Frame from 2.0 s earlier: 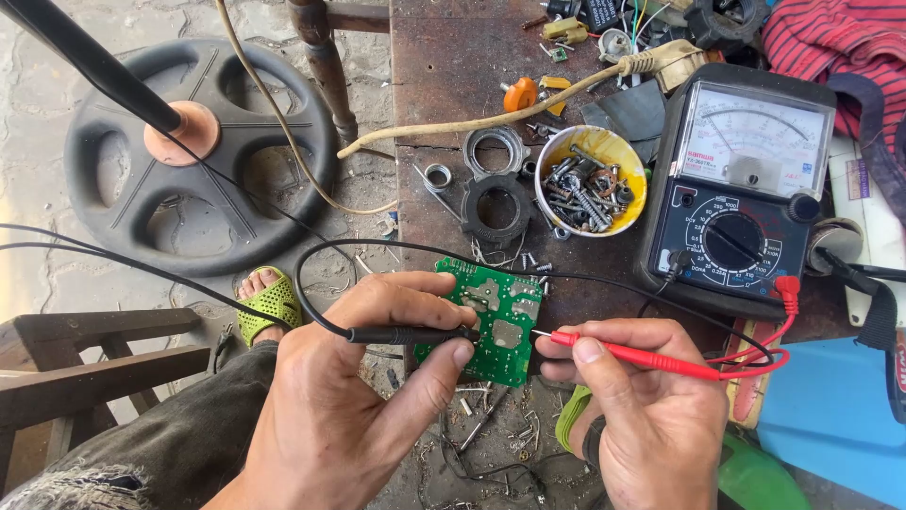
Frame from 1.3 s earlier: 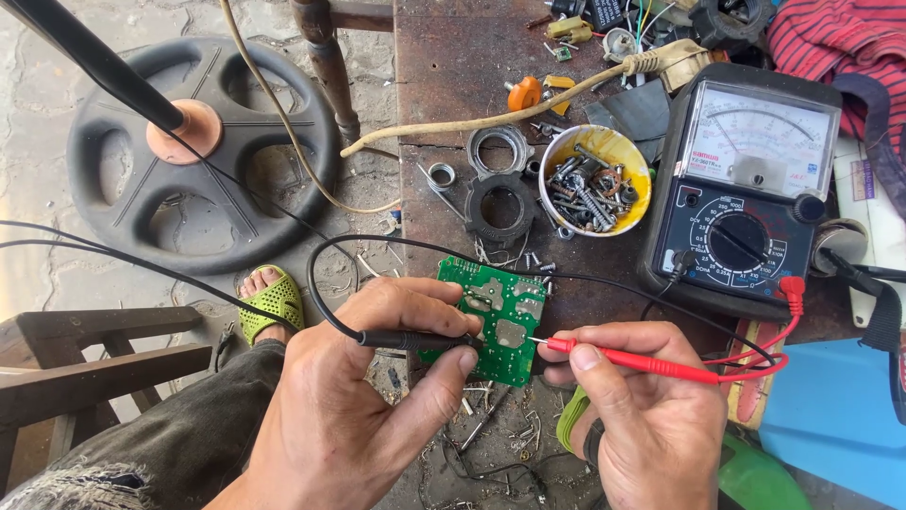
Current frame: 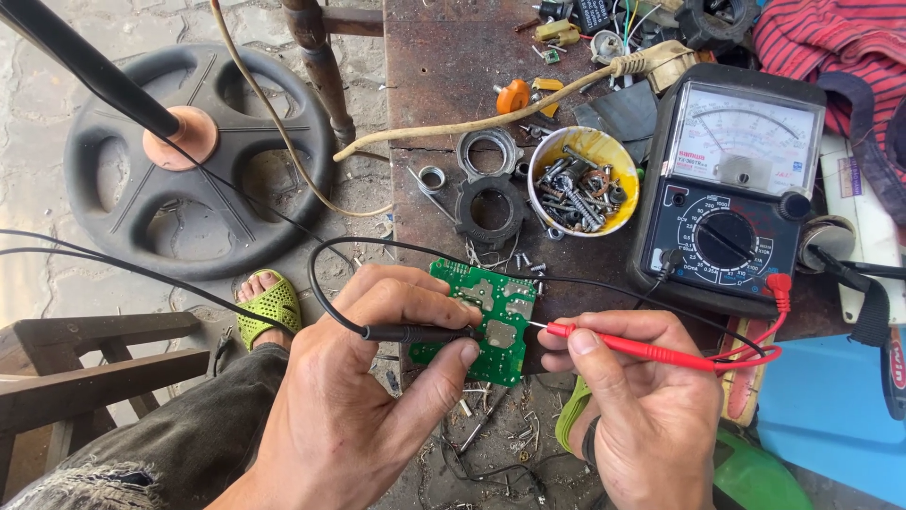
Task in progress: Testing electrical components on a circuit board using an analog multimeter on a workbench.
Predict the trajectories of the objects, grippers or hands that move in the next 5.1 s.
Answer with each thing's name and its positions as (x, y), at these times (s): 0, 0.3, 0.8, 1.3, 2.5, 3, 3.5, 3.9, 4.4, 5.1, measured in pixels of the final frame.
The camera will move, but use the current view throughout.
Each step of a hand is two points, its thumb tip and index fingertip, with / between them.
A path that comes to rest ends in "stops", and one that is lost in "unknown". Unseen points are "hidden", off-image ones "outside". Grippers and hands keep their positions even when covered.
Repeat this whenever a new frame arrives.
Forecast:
black multimeter probe: (416, 333) (416, 331) (425, 331) (455, 348) (461, 352) (462, 350) (460, 347) (462, 349) (431, 307) (443, 305)
red multimeter probe: (627, 346) (626, 341) (618, 338) (616, 336) (613, 336) (611, 337) (609, 337) (608, 338) (606, 308) (591, 303)
left hand: (468, 345)/(465, 321) (469, 343)/(465, 320) (473, 344)/(469, 321) (497, 357)/(496, 330) (507, 356)/(502, 339) (511, 351)/(504, 337) (505, 352)/(496, 337) (506, 352)/(499, 339) (482, 316)/(479, 297) (482, 308)/(480, 290)
right hand: (579, 335)/(584, 329) (577, 330)/(582, 321) (571, 324)/(575, 317) (573, 322)/(575, 316) (570, 323)/(571, 319) (568, 323)/(563, 321) (568, 322)/(567, 322) (566, 324)/(566, 323) (566, 295)/(569, 287) (541, 291)/(552, 284)

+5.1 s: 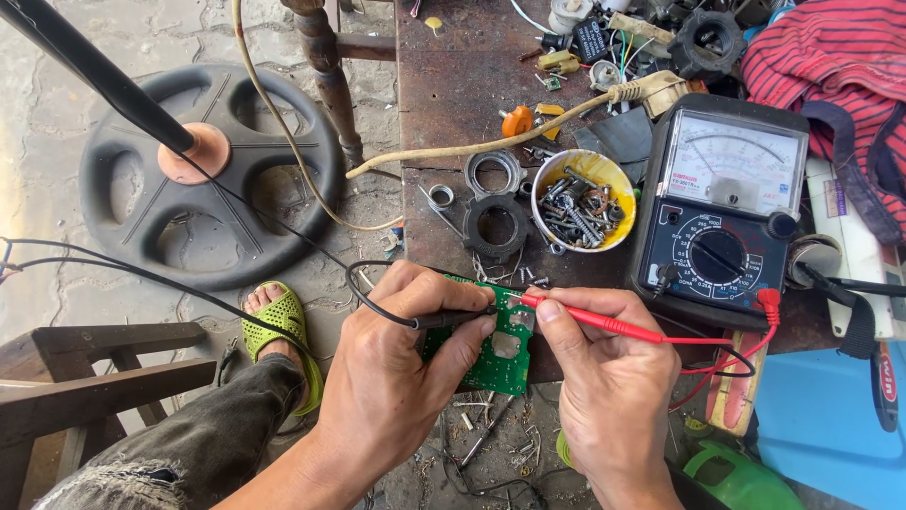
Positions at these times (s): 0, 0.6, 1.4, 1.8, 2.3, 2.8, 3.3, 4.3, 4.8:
black multimeter probe: (452, 317) (451, 318) (448, 323) (464, 380) stops
red multimeter probe: (590, 317) (589, 320) (604, 320) (623, 356) (614, 359) stops
left hand: (489, 321)/(487, 304) (489, 322)/(487, 305) (490, 325)/(489, 310) (513, 375)/(505, 357) (509, 373)/(503, 364) (510, 376)/(505, 362) (512, 375)/(507, 362) stops
right hand: (544, 305)/(553, 299) (543, 305)/(550, 301) (562, 305)/(567, 303) (585, 341)/(582, 342) (574, 342)/(578, 341) (572, 338)/(575, 338) stops

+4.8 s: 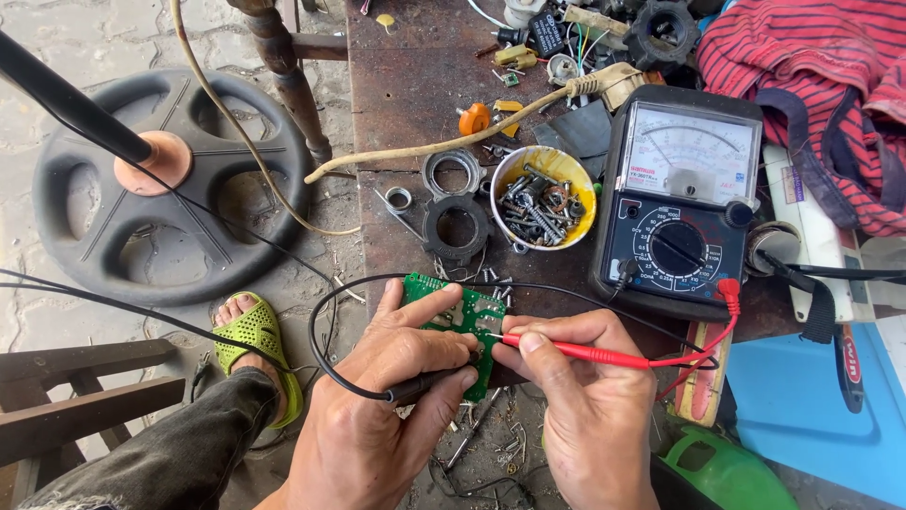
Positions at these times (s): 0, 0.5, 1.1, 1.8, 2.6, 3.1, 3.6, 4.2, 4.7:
black multimeter probe: (423, 382) (422, 383) (394, 356) (410, 358) stops
left hand: (468, 377)/(467, 359) (469, 377)/(468, 359) (447, 357)/(443, 345) (456, 355)/(453, 330) stops

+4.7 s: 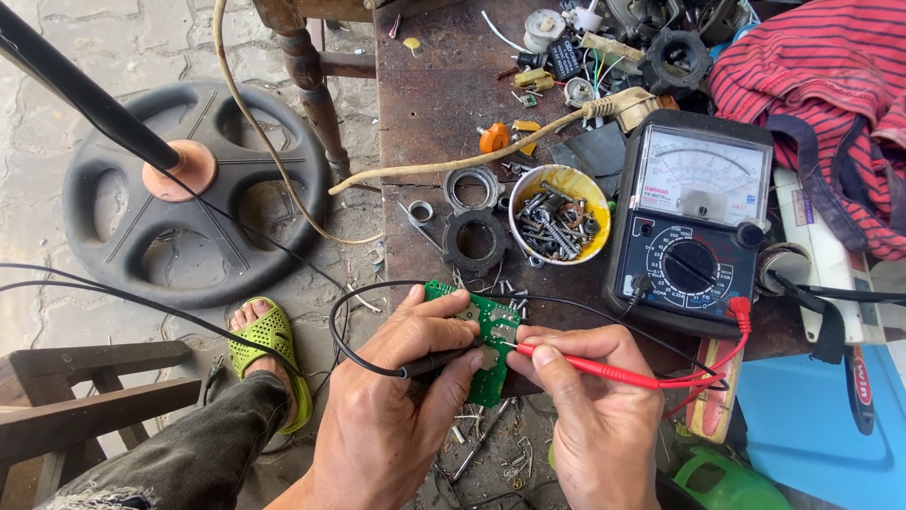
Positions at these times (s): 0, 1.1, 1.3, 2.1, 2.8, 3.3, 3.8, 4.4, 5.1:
green circuit board: (466, 343) (467, 342) (467, 342) (467, 341) (460, 368) (457, 365) (454, 359) (458, 363) (463, 353)
black multimeter probe: (435, 361) (435, 360) (435, 361) (436, 360) (435, 373) (414, 344) (431, 348) (434, 352) (433, 356)
red multimeter probe: (585, 366) (586, 365) (586, 365) (586, 364) (762, 295) (756, 289) (755, 285) (750, 292) (606, 372)
left hand: (481, 361)/(472, 337) (481, 362)/(474, 336) (482, 361)/(475, 335) (482, 362)/(474, 334) (485, 386)/(482, 355) (465, 353)/(465, 328) (478, 362)/(472, 338) (488, 367)/(486, 344) (482, 366)/(470, 342)
right hand: (543, 350)/(547, 351) (544, 350)/(546, 349) (542, 350)/(546, 348) (543, 350)/(547, 348) (682, 280)/(708, 274) (683, 269)/(702, 290) (684, 266)/(703, 285) (670, 269)/(700, 289) (557, 355)/(560, 342)

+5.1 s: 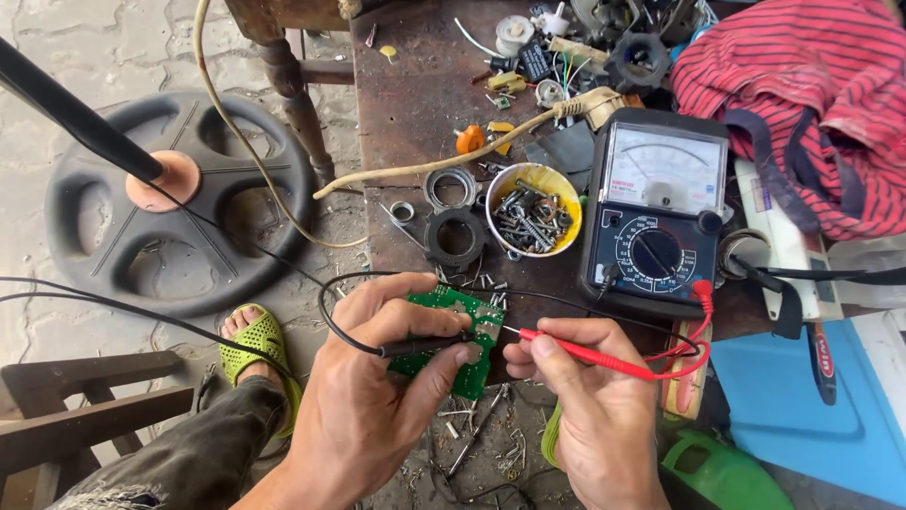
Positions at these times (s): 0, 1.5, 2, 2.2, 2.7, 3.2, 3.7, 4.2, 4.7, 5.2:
black multimeter probe: (420, 344) (427, 365) (397, 329) (388, 312) (347, 294) (349, 301) (356, 301) (421, 334) (424, 344) (427, 347)
red multimeter probe: (585, 354) (561, 362) (579, 346) (571, 337) (579, 336) (582, 335) (582, 335) (572, 350) (565, 351) (564, 352)
left hand: (467, 351)/(455, 330) (465, 369)/(467, 354) (447, 335)/(439, 318) (438, 320)/(432, 303) (403, 305)/(400, 301) (404, 313)/(396, 308) (410, 313)/(404, 311) (459, 344)/(451, 326) stops
right hand: (539, 340)/(542, 328) (517, 351)/(528, 353) (536, 331)/(541, 329) (530, 324)/(533, 319) (535, 325)/(537, 318) (542, 320)/(545, 318) (542, 323)/(543, 319) (528, 337)/(532, 339) (521, 340)/(527, 340) (518, 342)/(527, 341)

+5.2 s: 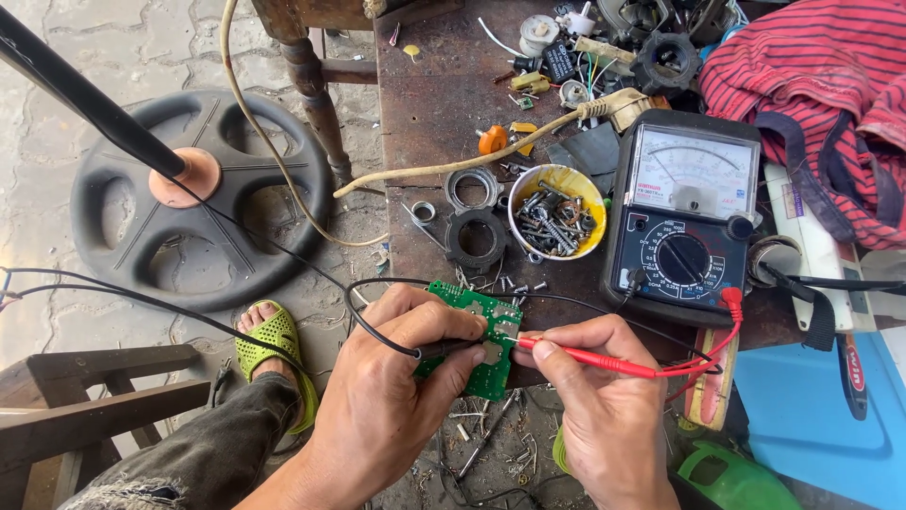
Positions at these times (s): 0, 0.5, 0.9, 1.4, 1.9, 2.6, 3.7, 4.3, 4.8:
green circuit board: (469, 340) (467, 341) (468, 341) (465, 340) (465, 340) (465, 340) (511, 270) (545, 277) (557, 295)
black multimeter probe: (449, 347) (449, 350) (448, 349) (362, 264) (365, 236) (598, 296) hidden hidden hidden
red multimeter probe: (586, 357) (585, 359) (584, 359) (622, 329) (642, 294) (699, 280) (671, 299) (696, 338) (701, 347)
left hand: (483, 351)/(478, 331) (488, 349)/(477, 335) (488, 350)/(478, 334) (420, 275)/(401, 248) (386, 261)/(423, 228) (575, 326)/(510, 217) (555, 385)/(547, 140) (544, 390)/(502, 225) (549, 373)/(514, 244)
right hand: (539, 345)/(548, 344) (540, 345)/(546, 346) (540, 345)/(545, 347) (581, 314)/(579, 315) (595, 277)/(587, 274) (697, 255)/(649, 251) (600, 320)/(583, 250) (620, 350)/(624, 267) (614, 366)/(625, 262)

